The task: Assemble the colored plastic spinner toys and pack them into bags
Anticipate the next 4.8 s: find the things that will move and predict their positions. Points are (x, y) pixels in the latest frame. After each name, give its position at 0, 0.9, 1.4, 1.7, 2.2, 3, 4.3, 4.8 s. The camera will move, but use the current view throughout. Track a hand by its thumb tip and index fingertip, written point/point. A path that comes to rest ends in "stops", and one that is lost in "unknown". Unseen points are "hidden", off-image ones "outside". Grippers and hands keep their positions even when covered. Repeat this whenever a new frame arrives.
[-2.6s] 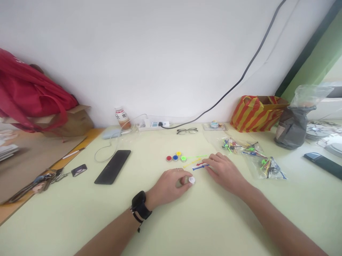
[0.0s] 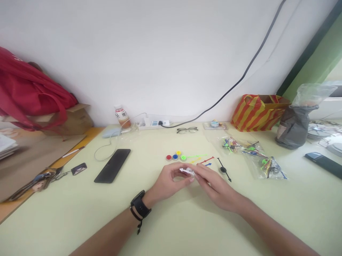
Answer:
white round spinner base: (190, 174) (191, 175) (190, 179) (194, 176) (191, 172) (192, 173) (223, 161) (228, 163)
white plastic arrow: (188, 171) (192, 174) (192, 178) (195, 179) (192, 175) (194, 177) (223, 160) (234, 165)
left hand: (195, 180)/(197, 169) (192, 180)/(195, 173) (194, 182)/(196, 179) (196, 182)/(198, 174) (192, 175)/(190, 169) (194, 179)/(193, 174) unknown
right hand: (198, 177)/(186, 169) (199, 170)/(197, 167) (198, 170)/(196, 166) (200, 166)/(199, 157) (204, 170)/(201, 159) (194, 175)/(198, 183) (219, 162)/(218, 164) (210, 168)/(206, 173)

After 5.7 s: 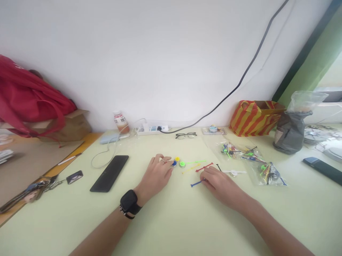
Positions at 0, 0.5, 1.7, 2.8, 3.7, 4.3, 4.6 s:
blue round spinner base: (174, 163) (178, 171) (189, 183) (192, 187) (189, 179) (195, 184) (203, 175)
blue plastic arrow: (200, 182) (197, 175) (190, 182) (193, 187) (191, 180) (197, 185) (204, 175)
left hand: (170, 168)/(175, 164) (178, 174)/(179, 172) (192, 187)/(196, 182) (193, 191)/(197, 187) (189, 184)/(187, 179) (193, 194)/(191, 178) (176, 172)/(180, 164)
right hand: (206, 179)/(205, 186) (204, 177)/(194, 172) (195, 184)/(194, 185) (198, 179)/(195, 173) (196, 183)/(205, 194) (198, 184)/(204, 193) (205, 177)/(208, 183)

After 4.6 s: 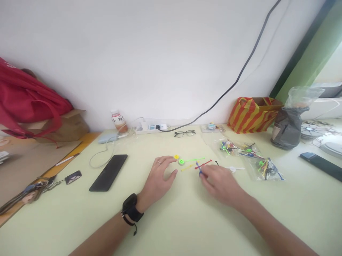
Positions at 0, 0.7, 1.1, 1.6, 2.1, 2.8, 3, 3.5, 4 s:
blue round spinner base: (201, 172) hidden hidden (218, 171) stops
blue plastic arrow: (201, 172) (214, 170) (216, 170) (219, 170) stops
yellow round spinner base: (176, 157) (176, 157) (176, 160) (175, 172) (171, 169) hidden hidden hidden hidden
yellow plastic arrow: (190, 167) (190, 167) (190, 167) (188, 186) (188, 177) (189, 166) (192, 165) hidden hidden
red plastic arrow: (204, 164) (204, 164) (204, 164) (200, 165) (198, 165) (185, 168) stops
left hand: (175, 170)/(178, 162) (173, 173)/(177, 157) (174, 173)/(179, 160) (176, 173)/(179, 172) (175, 170)/(175, 172) (180, 179)/(188, 177) (185, 183)/(190, 190) (182, 179)/(183, 181) (182, 180)/(182, 185)
right hand: (203, 174)/(206, 180) (215, 172)/(218, 177) (205, 172)/(200, 167) (193, 181)/(192, 187) (202, 170)/(201, 174) (200, 168)/(195, 169) (200, 168)/(195, 170) (198, 172)/(194, 175) (198, 173)/(196, 176)

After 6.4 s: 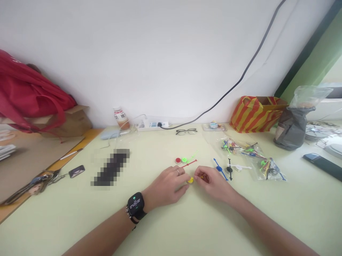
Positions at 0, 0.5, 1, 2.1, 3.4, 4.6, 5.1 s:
yellow round spinner base: (191, 180) (191, 180) (191, 180) (186, 183) (189, 174) (191, 181) (205, 168)
yellow plastic arrow: (200, 176) (200, 176) (198, 170) (187, 183) (190, 174) (193, 185) (206, 168)
left hand: (187, 186)/(190, 184) (191, 189)/(192, 182) (175, 163)/(181, 162) (179, 169)/(186, 166) (189, 177)/(188, 173) (184, 182)/(191, 189) (181, 174)/(186, 170)
right hand: (197, 179)/(197, 182) (198, 178)/(197, 181) (200, 168)/(213, 185) (196, 184)/(184, 183) (198, 173)/(210, 191) (192, 176)/(194, 187) (206, 168)/(211, 176)

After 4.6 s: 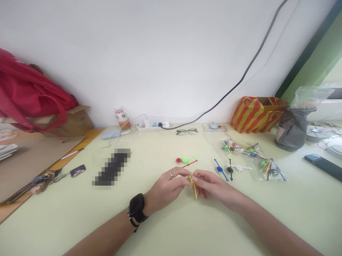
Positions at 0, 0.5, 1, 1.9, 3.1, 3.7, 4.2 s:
yellow round spinner base: (192, 181) (206, 168) hidden hidden hidden (211, 166) (211, 166)
yellow plastic arrow: (193, 185) (206, 168) (204, 166) hidden hidden (213, 167) (213, 167)
red round spinner base: (178, 160) (178, 160) (178, 160) (178, 160) (178, 160) (178, 160) (176, 168)
red plastic arrow: (189, 164) (188, 164) (188, 174) (177, 157) (179, 157) (179, 158) (178, 167)
left hand: (184, 182)/(191, 189) (181, 174)/(187, 170) (181, 175)/(179, 179) (169, 161)/(170, 162) (174, 160)/(174, 159) (175, 160)/(174, 160) (173, 170)/(171, 167)
right hand: (193, 177)/(195, 188) (206, 168)/(212, 177) (211, 169)/(209, 173) (203, 168)/(205, 174) (198, 176)/(199, 179) (189, 181)/(182, 169) (195, 174)/(189, 167)

